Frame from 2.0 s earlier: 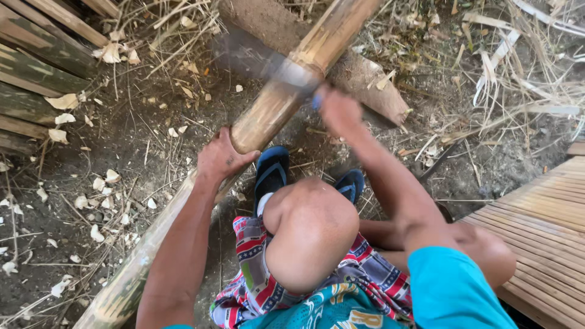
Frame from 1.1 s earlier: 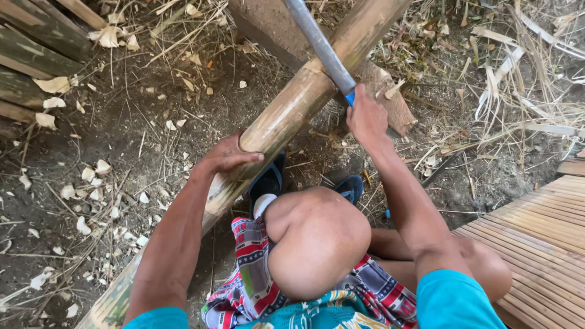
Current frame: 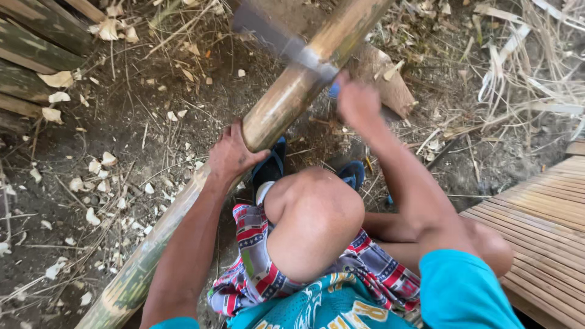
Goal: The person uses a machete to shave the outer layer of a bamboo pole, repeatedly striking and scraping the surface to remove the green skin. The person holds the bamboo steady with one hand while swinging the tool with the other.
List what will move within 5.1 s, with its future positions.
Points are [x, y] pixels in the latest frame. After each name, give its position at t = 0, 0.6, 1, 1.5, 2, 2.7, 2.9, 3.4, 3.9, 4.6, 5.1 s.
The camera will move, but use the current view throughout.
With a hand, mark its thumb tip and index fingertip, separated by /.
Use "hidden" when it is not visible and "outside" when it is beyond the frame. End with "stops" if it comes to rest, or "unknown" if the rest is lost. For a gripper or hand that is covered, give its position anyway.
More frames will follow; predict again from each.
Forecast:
long bamboo pole: [259, 131] [260, 130] [258, 132] [254, 134] [253, 130] [256, 140] [255, 139] [254, 137] [249, 137] stops
blue-handled machete: [299, 53] [318, 38] [348, 36] [319, 47] [344, 37] [350, 37] [300, 68] [268, 91] [286, 67] [295, 60] [361, 27]
left hand: [267, 154]/[236, 118] [266, 155]/[240, 121] [264, 156]/[238, 124] [258, 156]/[237, 130] [257, 151]/[240, 122] [265, 167]/[232, 128] [263, 165]/[230, 129] [262, 164]/[229, 131] [258, 161]/[229, 127] [255, 160]/[225, 128] [253, 160]/[225, 130]
right hand: [339, 98]/[340, 88] [351, 84]/[353, 73] [364, 80]/[367, 58] [347, 89]/[349, 78] [360, 77]/[359, 66] [382, 76]/[382, 70] [344, 108]/[344, 97] [321, 118]/[319, 103] [328, 106]/[330, 98] [324, 108]/[325, 96] [361, 66]/[371, 50]

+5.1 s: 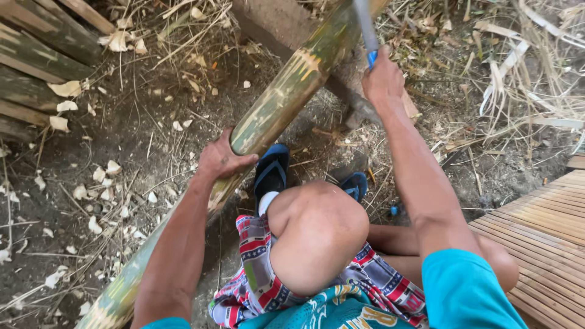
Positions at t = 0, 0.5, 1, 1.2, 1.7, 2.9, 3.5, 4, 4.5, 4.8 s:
long bamboo pole: [250, 137] [255, 142] [254, 142] [250, 139] [251, 138] [248, 132] [242, 130] [243, 131] [241, 131] [236, 126]
blue-handled machete: [367, 29] [287, 62] [280, 78] [294, 53] [328, 33] [301, 29] [281, 46] [347, 10] [292, 30] [249, 100]
left hand: [256, 160]/[229, 129] [264, 171]/[230, 132] [262, 167]/[227, 133] [262, 163]/[227, 131] [260, 161]/[225, 128] [256, 154]/[221, 125] [254, 155]/[214, 123] [255, 154]/[215, 124] [252, 154]/[214, 123] [249, 149]/[213, 125]
right hand: [367, 69]/[377, 52] [320, 115]/[324, 103] [328, 112]/[327, 101] [329, 114]/[328, 103] [348, 87]/[351, 75] [333, 81]/[339, 66] [318, 92]/[318, 85] [350, 57]/[358, 46] [325, 76]/[325, 74] [305, 103]/[303, 100]

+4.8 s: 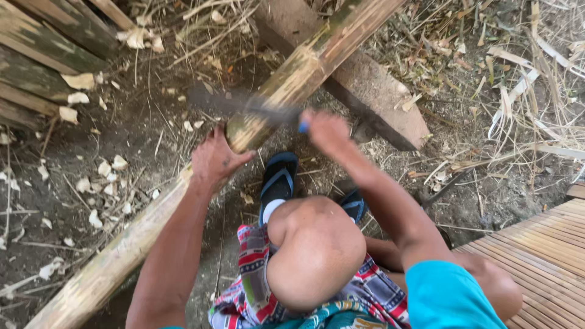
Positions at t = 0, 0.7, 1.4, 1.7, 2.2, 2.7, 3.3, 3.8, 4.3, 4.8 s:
long bamboo pole: [245, 133] [250, 129] [238, 135] [237, 127] [278, 141] [282, 138] [236, 157] [234, 157] [269, 159] [269, 158]
blue-handled machete: [261, 109] [345, 36] [240, 119] [338, 40] [368, 48] [384, 37] [334, 86] [317, 88] [285, 113] [298, 116]
left hand: [256, 157]/[222, 130] [259, 154]/[223, 113] [247, 146]/[219, 121] [249, 151]/[215, 117] [303, 115]/[286, 105] [294, 97]/[293, 112] [222, 150]/[219, 152] [237, 186]/[211, 143] [273, 188]/[245, 150] [271, 185]/[243, 152]
right hand: [314, 117]/[313, 114] [353, 81]/[357, 72] [303, 113]/[299, 107] [346, 84]/[353, 75] [372, 110]/[385, 94] [393, 95]/[398, 85] [346, 144]/[358, 132] [335, 141]/[348, 127] [326, 153]/[331, 143] [339, 148]/[341, 139]

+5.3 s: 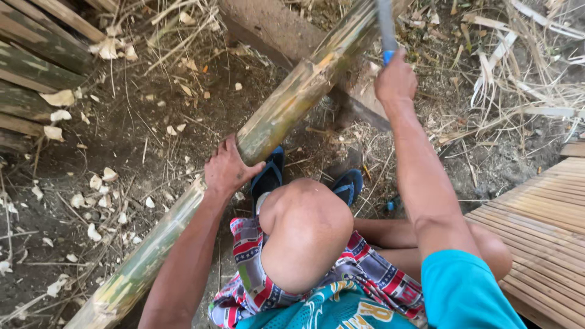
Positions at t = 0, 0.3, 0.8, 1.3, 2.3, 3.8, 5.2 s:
blue-handled machete: [387, 27] [250, 126] [320, 44] [353, 34] [310, 55] [293, 60] [321, 52]
right hand: [379, 69]/[389, 59] [313, 124]/[312, 118] [342, 91]/[344, 80] [359, 75]/[364, 65] [339, 110]/[345, 99] [330, 109]/[332, 97] [350, 100]/[361, 83]

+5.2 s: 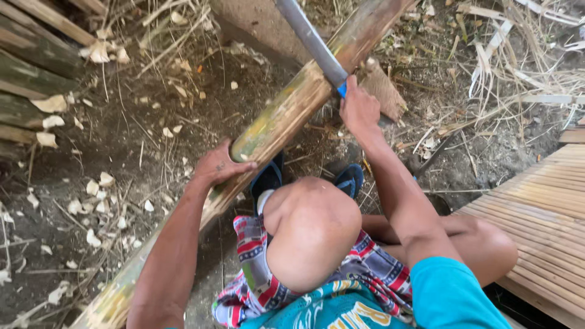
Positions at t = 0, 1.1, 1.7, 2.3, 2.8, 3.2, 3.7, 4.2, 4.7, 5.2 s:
long bamboo pole: [250, 146] [253, 148] [253, 145] [246, 143] [249, 146] [263, 151] [266, 148] [263, 147] [257, 141] [254, 142]
blue-handled machete: [316, 48] [352, 44] [295, 65] [252, 118] [343, 57] [355, 57] [338, 55] [300, 82] [286, 78] [274, 90]
left hand: [257, 167]/[231, 138] [260, 171]/[232, 134] [258, 168]/[233, 135] [250, 164]/[231, 134] [253, 168]/[235, 139] [267, 175]/[242, 135] [271, 173]/[243, 133] [268, 169]/[244, 131] [261, 163]/[238, 130] [258, 163]/[237, 131]
right hand: [346, 95]/[356, 78] [355, 86]/[361, 73] [334, 112]/[336, 99] [317, 131]/[313, 122] [350, 107]/[358, 94] [361, 107]/[371, 93] [364, 103]/[365, 98] [335, 125]/[339, 115] [333, 123]/[333, 110] [326, 128]/[325, 117]

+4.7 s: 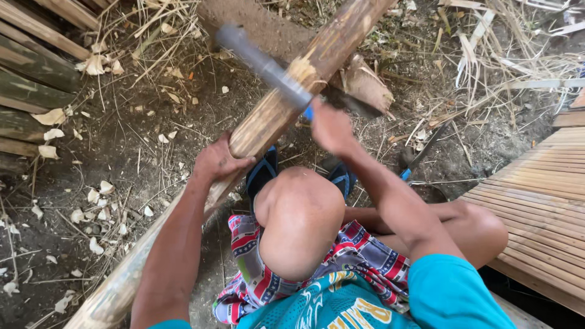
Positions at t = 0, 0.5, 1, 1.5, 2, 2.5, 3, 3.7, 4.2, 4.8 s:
long bamboo pole: [249, 140] [245, 142] [250, 154] [251, 155] [250, 145] [244, 150] [242, 138] [238, 136] stops
blue-handled machete: [272, 76] [261, 89] [312, 59] [254, 136] [265, 111] [250, 132] [271, 90] [252, 99] [264, 78] [325, 35]
left hand: [254, 162]/[229, 131] [251, 162]/[229, 132] [250, 171]/[239, 145] [259, 170]/[228, 137] [257, 166]/[227, 136] [252, 163]/[225, 132] [248, 159]/[221, 130] [247, 161]/[212, 129] stops
right hand: [322, 117]/[321, 105] [316, 123]/[314, 112] [332, 108]/[340, 92] [313, 129]/[319, 124] [316, 118]/[319, 116] [312, 127]/[312, 118] [320, 116]/[320, 109] [309, 112]/[307, 113] [312, 106]/[311, 107] [333, 82]/[342, 68]

